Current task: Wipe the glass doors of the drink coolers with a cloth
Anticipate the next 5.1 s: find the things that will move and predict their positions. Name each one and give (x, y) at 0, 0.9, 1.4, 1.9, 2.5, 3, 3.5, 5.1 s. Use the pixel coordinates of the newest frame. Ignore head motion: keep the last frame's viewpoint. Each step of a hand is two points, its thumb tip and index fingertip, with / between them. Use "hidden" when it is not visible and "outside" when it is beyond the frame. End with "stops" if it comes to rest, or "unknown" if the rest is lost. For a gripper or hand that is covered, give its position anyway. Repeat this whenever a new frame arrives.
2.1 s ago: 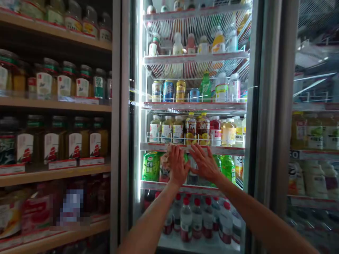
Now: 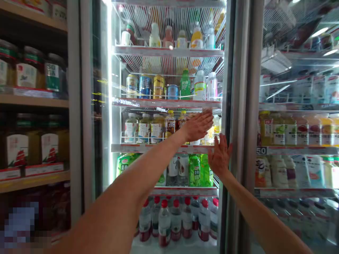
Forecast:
beige cleaning cloth: (200, 119) (131, 115) (114, 120) (129, 111) (153, 120) (145, 136) (151, 159) (113, 157)
left hand: (205, 129)/(213, 121) (147, 117)/(142, 107) (130, 119)/(124, 108) (149, 115)/(144, 104) (163, 134)/(165, 123) (149, 151)/(153, 141) (152, 171)/(160, 165) (131, 170)/(131, 157)
right hand: (209, 147)/(217, 134) (209, 137)/(215, 125) (208, 138)/(215, 126) (209, 139)/(215, 126) stops

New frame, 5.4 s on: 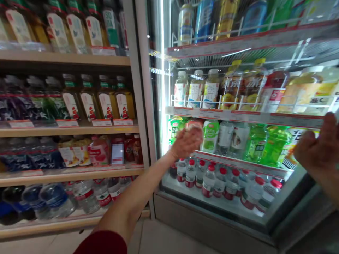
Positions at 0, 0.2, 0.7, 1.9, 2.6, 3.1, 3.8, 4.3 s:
beige cleaning cloth: (193, 132) (180, 127) (223, 143) (318, 153) (259, 100) (213, 119) (156, 111) (218, 107)
left hand: (195, 147)/(204, 140) (191, 136)/(193, 125) (221, 152)/(235, 150) (308, 167)/(332, 170) (256, 130)/(278, 119) (215, 134)/(230, 126) (171, 126)/(169, 112) (220, 119)/(230, 102)
right hand: (311, 126)/(332, 111) (303, 135)/(331, 115) (306, 133)/(330, 114) outside (313, 177)/(318, 154) (262, 164)/(259, 146) (232, 158)/(227, 143) (227, 141)/(225, 122)

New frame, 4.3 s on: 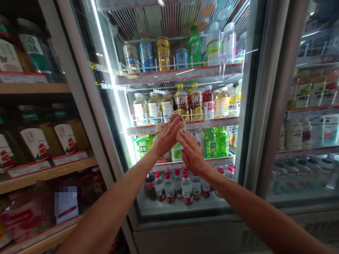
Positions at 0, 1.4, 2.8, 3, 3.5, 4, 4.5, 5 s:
beige cleaning cloth: (172, 123) (235, 92) (154, 118) (224, 84) (170, 95) (133, 124) (173, 129) (180, 132)
left hand: (176, 133)/(178, 119) (150, 138)/(137, 121) (145, 140)/(138, 124) (147, 140)/(139, 125) (123, 139)/(118, 125) (113, 149)/(112, 135) (153, 146)/(151, 133) (155, 148)/(151, 133)
right hand: (184, 150)/(177, 137) (231, 96)/(234, 83) (160, 126)/(147, 117) (215, 93)/(217, 79) (168, 108)/(161, 94) (141, 134)/(127, 127) (178, 138)/(169, 129) (180, 142)/(174, 131)

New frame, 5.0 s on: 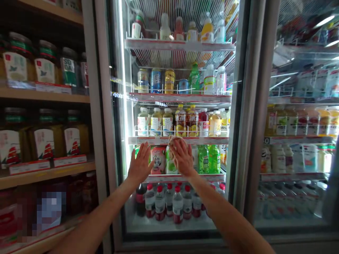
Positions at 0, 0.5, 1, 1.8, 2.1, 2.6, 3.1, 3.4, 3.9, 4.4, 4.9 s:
beige cleaning cloth: (176, 147) (171, 149) (164, 151) (195, 161) (177, 163) (143, 168) (138, 199) (167, 169) (193, 179) (220, 184) (226, 172)
left hand: (152, 159)/(150, 145) (143, 167)/(141, 153) (137, 172)/(135, 158) (138, 180)/(135, 165) (137, 182)/(136, 167) (120, 195)/(119, 180) (115, 207)/(116, 190) (135, 207)/(135, 189) (169, 202)/(170, 185) (175, 192)/(176, 177) (156, 188)/(155, 173)
right hand: (175, 155)/(171, 145) (170, 160)/(166, 149) (163, 161)/(159, 151) (194, 170)/(192, 159) (175, 175)/(172, 164) (149, 179)/(141, 171) (145, 202)/(134, 199) (170, 181)/(162, 172) (195, 186)/(189, 178) (218, 187)/(217, 176) (220, 178)/(224, 167)

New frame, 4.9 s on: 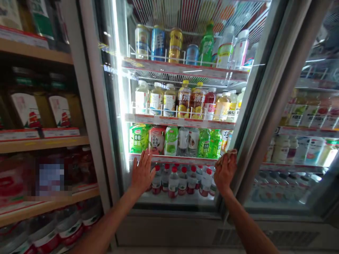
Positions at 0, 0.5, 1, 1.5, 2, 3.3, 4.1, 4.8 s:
beige cleaning cloth: (227, 158) (173, 131) (137, 130) (124, 144) (151, 149) (127, 103) outside outside
left hand: (153, 167)/(152, 152) (129, 165)/(127, 151) (115, 170)/(115, 153) (108, 170)/(106, 154) (125, 162)/(126, 146) (112, 147)/(106, 131) (99, 25)/outside outside
right hand: (220, 163)/(225, 153) (168, 147)/(165, 135) (141, 144)/(131, 133) (132, 155)/(118, 149) (158, 154)/(145, 149) (131, 118)/(121, 107) outside outside

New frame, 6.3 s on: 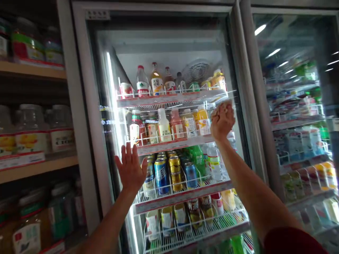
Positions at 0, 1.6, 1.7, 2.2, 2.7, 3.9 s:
beige cleaning cloth: (222, 111) (164, 114) (133, 113) (193, 107) (191, 105) (179, 115)
left hand: (146, 158)/(134, 144) (171, 127)/(172, 119) (148, 118)/(147, 111) (198, 120)/(201, 113) (198, 115)/(196, 104) (186, 129)/(185, 118)
right hand: (214, 117)/(217, 106) (220, 117)/(228, 102) (222, 119)/(227, 103) (230, 116)/(233, 102) (231, 118)/(233, 105) (229, 119)/(231, 106)

